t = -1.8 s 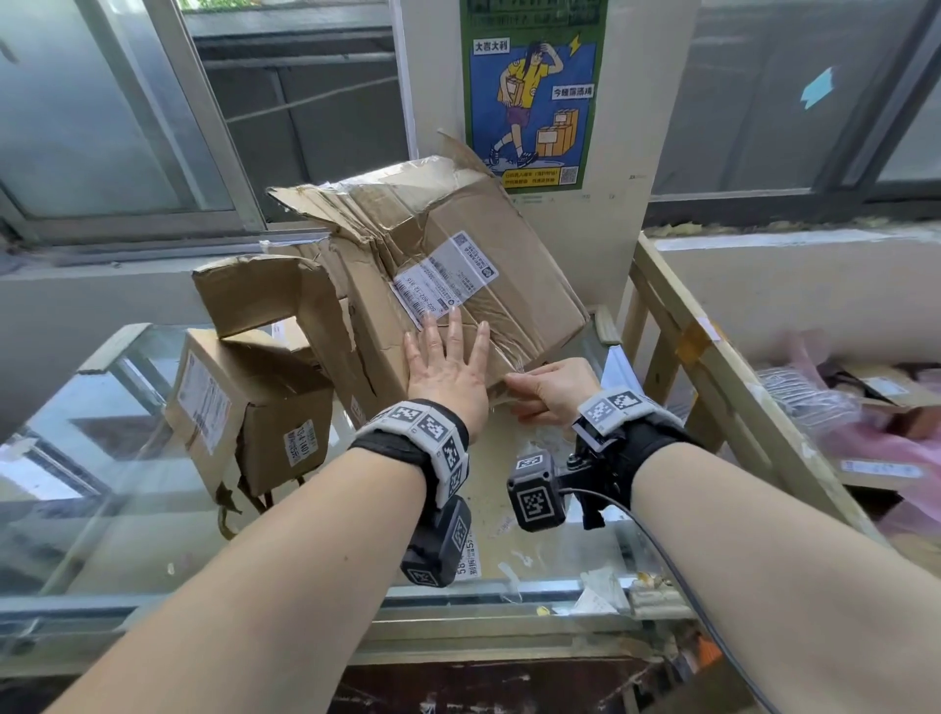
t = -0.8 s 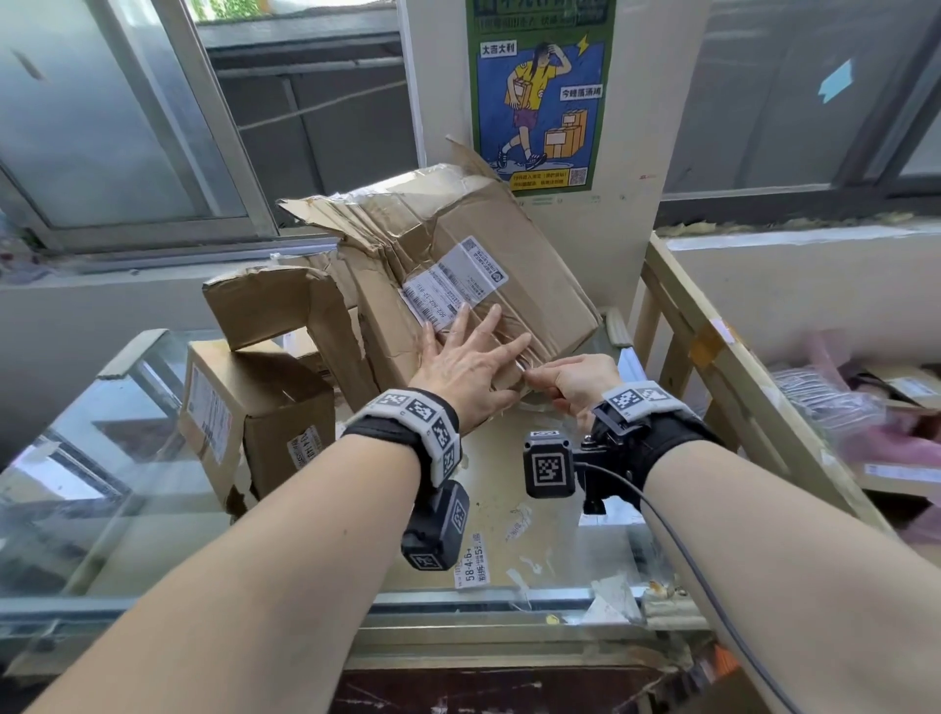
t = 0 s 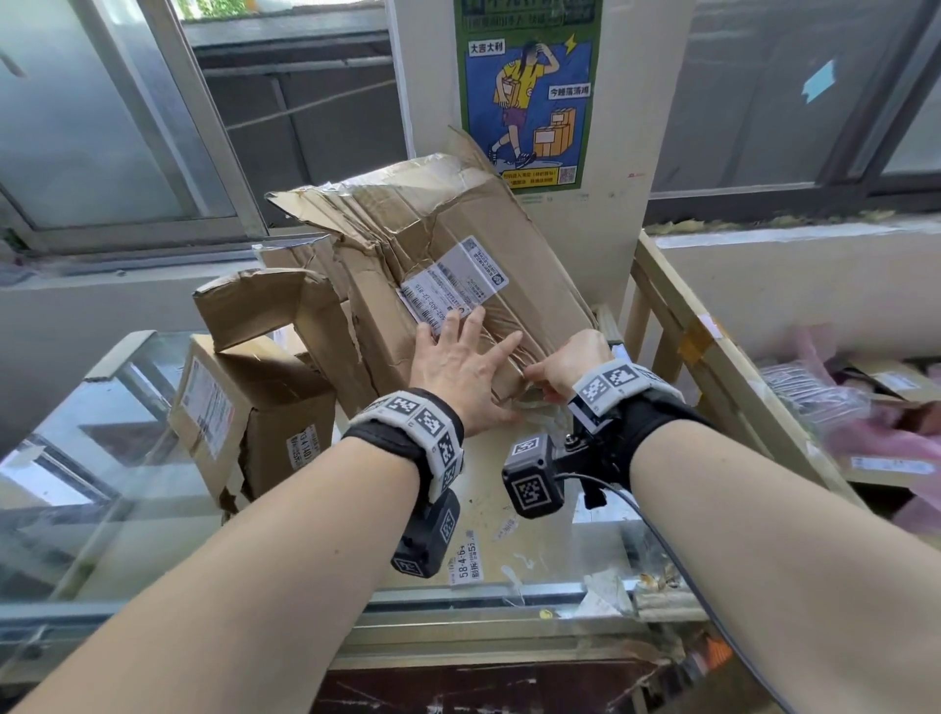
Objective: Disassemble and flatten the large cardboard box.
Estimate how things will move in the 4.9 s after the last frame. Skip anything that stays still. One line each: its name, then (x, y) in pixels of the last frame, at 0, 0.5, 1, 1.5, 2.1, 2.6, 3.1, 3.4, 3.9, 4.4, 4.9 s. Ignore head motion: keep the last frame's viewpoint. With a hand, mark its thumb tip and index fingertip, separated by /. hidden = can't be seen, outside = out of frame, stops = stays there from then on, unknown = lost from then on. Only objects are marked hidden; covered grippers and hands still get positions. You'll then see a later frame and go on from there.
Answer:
left hand: (528, 411)/(519, 328) (510, 415)/(522, 338) (510, 414)/(521, 329) (493, 413)/(516, 336) (497, 416)/(486, 311) (495, 414)/(485, 315) (494, 422)/(463, 301) (497, 414)/(464, 303) (494, 415)/(465, 306) (492, 429)/(471, 313) (496, 422)/(474, 306)
right hand: (509, 376)/(540, 374) (522, 383)/(528, 386) (513, 376)/(542, 373) (510, 379)/(520, 382) (515, 371)/(520, 364) (510, 377)/(504, 376) (499, 368)/(527, 354) (498, 368)/(504, 361) (508, 363)/(497, 366) (480, 358)/(509, 355) (515, 347)/(511, 344)

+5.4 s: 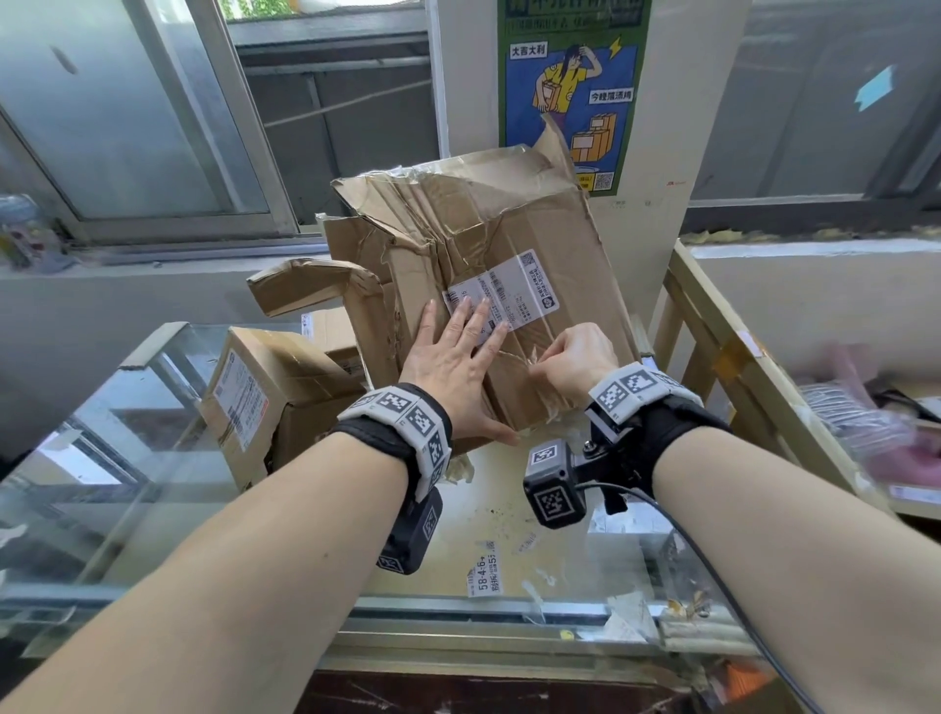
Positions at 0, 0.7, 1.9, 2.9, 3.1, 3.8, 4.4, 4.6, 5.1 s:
large brown cardboard box: (493, 290) (494, 297) (560, 289) (581, 290) (604, 290) stops
left hand: (527, 432)/(503, 314) (525, 443)/(506, 322) (588, 439)/(580, 316) (595, 439)/(601, 320) (617, 437)/(623, 318) (610, 428)/(596, 325) (607, 431)/(594, 331) stops
right hand: (532, 366)/(537, 371) (518, 367)/(558, 350) (586, 362)/(595, 362) (608, 367)/(616, 369) (647, 356)/(644, 356) (618, 373)/(635, 366) (621, 370)/(623, 372) (622, 367)/(623, 371) (627, 368)/(634, 372)

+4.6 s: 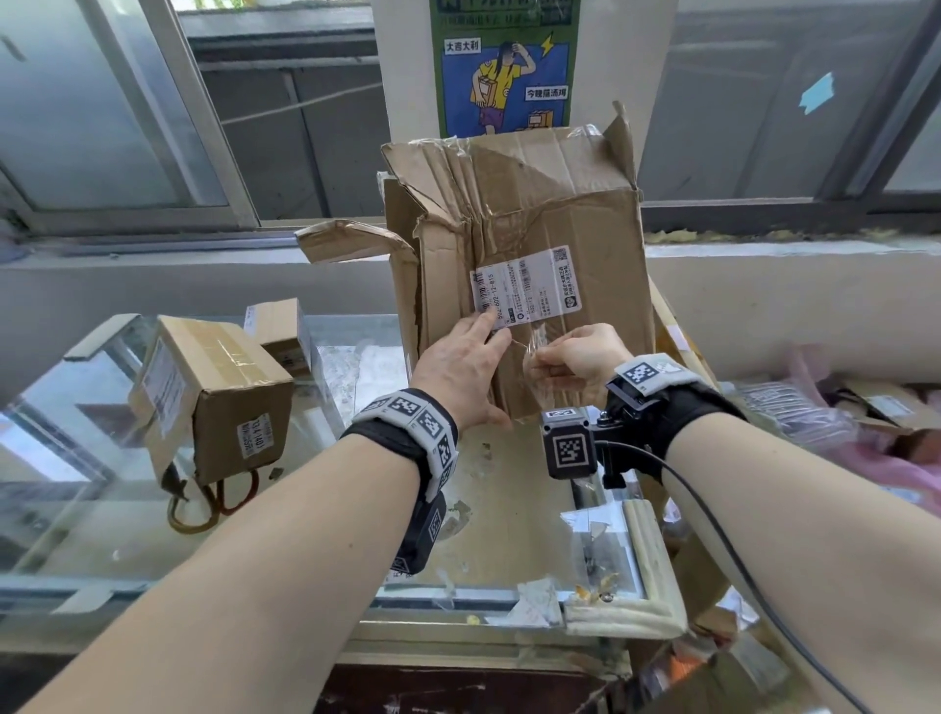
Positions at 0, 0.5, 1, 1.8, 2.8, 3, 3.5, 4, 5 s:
left hand: (518, 418)/(509, 320) (518, 420)/(510, 324) (519, 421)/(511, 324) (517, 422)/(509, 324) (501, 407)/(504, 312) (497, 406)/(502, 314) (512, 410)/(512, 316) (501, 414)/(504, 347) (528, 346)/(524, 351)
right hand: (535, 357)/(536, 361) (539, 357)/(543, 361) (538, 358)/(542, 360) (535, 358)/(541, 362) (534, 345)/(532, 351) (534, 346)/(532, 351) (547, 352)/(538, 350) (553, 349)/(547, 341) (540, 376)/(525, 376)

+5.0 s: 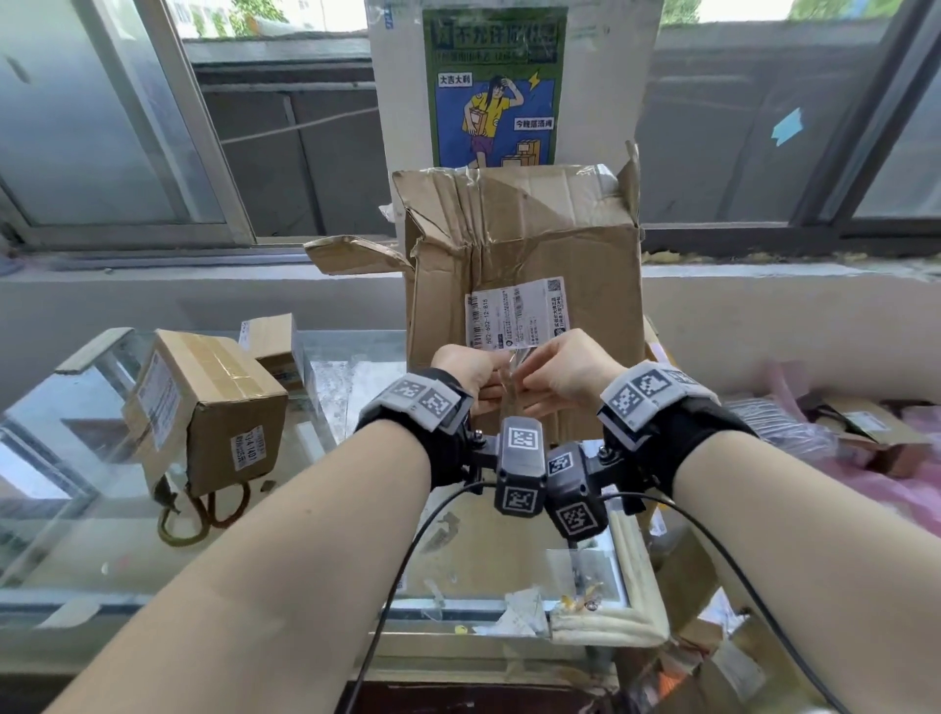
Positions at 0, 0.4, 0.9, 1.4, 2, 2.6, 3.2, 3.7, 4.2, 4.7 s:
left hand: (515, 361)/(511, 365) (508, 372)/(503, 376) (513, 359)/(509, 375) (502, 379)/(512, 391) (512, 375)/(504, 385) (502, 358)/(471, 351) (492, 346)/(488, 338) (479, 347)/(477, 354) (507, 342)/(501, 322) (494, 305)/(490, 301)
right hand: (526, 390)/(512, 389) (530, 376)/(527, 323) (508, 393)/(516, 280) (509, 413)/(506, 302) (513, 401)/(508, 301) (506, 395)/(505, 295) (506, 371)/(531, 264) (506, 373)/(531, 265) (513, 350)/(523, 264) (500, 332)/(519, 241)

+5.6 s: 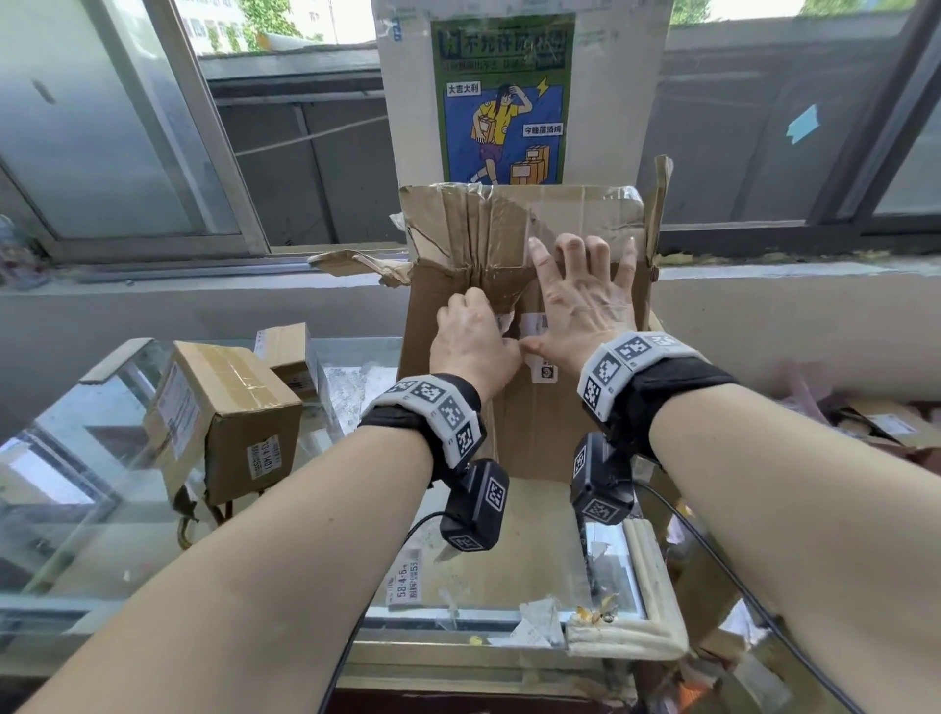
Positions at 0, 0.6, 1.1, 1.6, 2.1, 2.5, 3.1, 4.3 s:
large brown cardboard box: (525, 330) (526, 330) (533, 341) (534, 344) (534, 349) stops
left hand: (510, 333)/(485, 309) (495, 314)/(495, 313) (493, 322)/(494, 315) (493, 324)/(490, 334) (520, 309)/(500, 286) (493, 302)/(490, 295) (490, 314)/(493, 314) (505, 293)/(500, 285)
right hand: (517, 342)/(537, 236) (514, 331)/(541, 228) (518, 336)/(547, 236) (514, 342)/(547, 239) (531, 335)/(546, 250) (516, 317)/(536, 244) (539, 310)/(546, 216) (510, 310)/(526, 187)

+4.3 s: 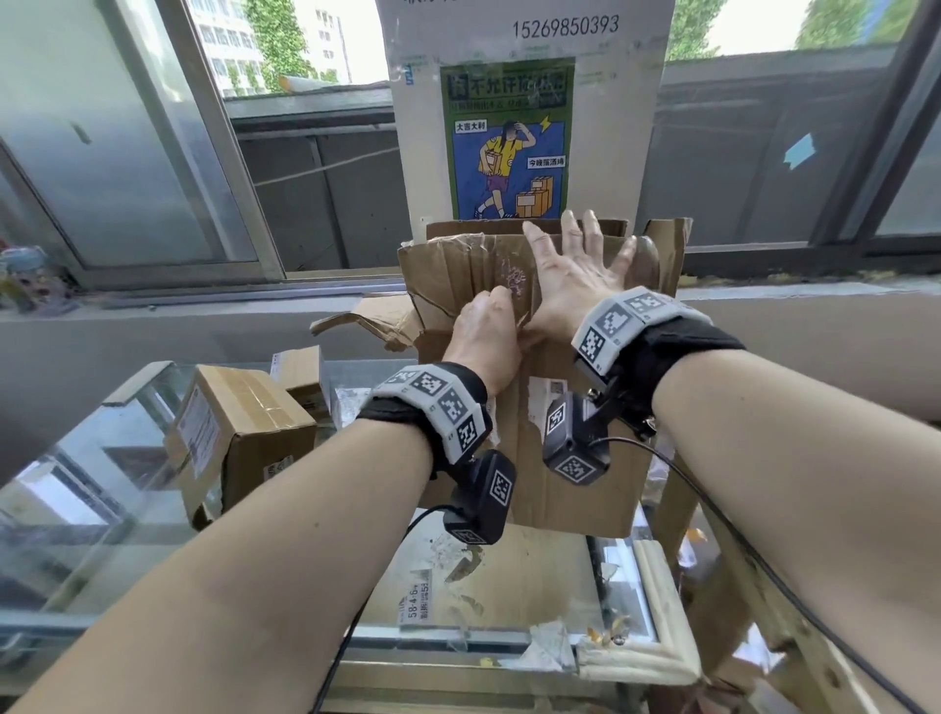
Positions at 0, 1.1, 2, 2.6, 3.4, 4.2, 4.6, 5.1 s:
large brown cardboard box: (538, 377) (535, 379) (538, 381) (535, 381) (529, 372) (529, 354) (531, 355) (533, 362)
left hand: (512, 318)/(507, 311) (517, 333)/(505, 318) (508, 299)/(502, 297) (495, 301)/(491, 308) (477, 294)/(492, 294) (480, 324)/(388, 241) (483, 315)/(387, 241) (486, 329)/(392, 248)
right hand: (517, 334)/(530, 219) (553, 315)/(541, 232) (541, 329)/(540, 240) (532, 339)/(534, 242) (481, 283)/(514, 302) (520, 310)/(521, 307) (496, 318)/(504, 315) (505, 362)/(498, 379)

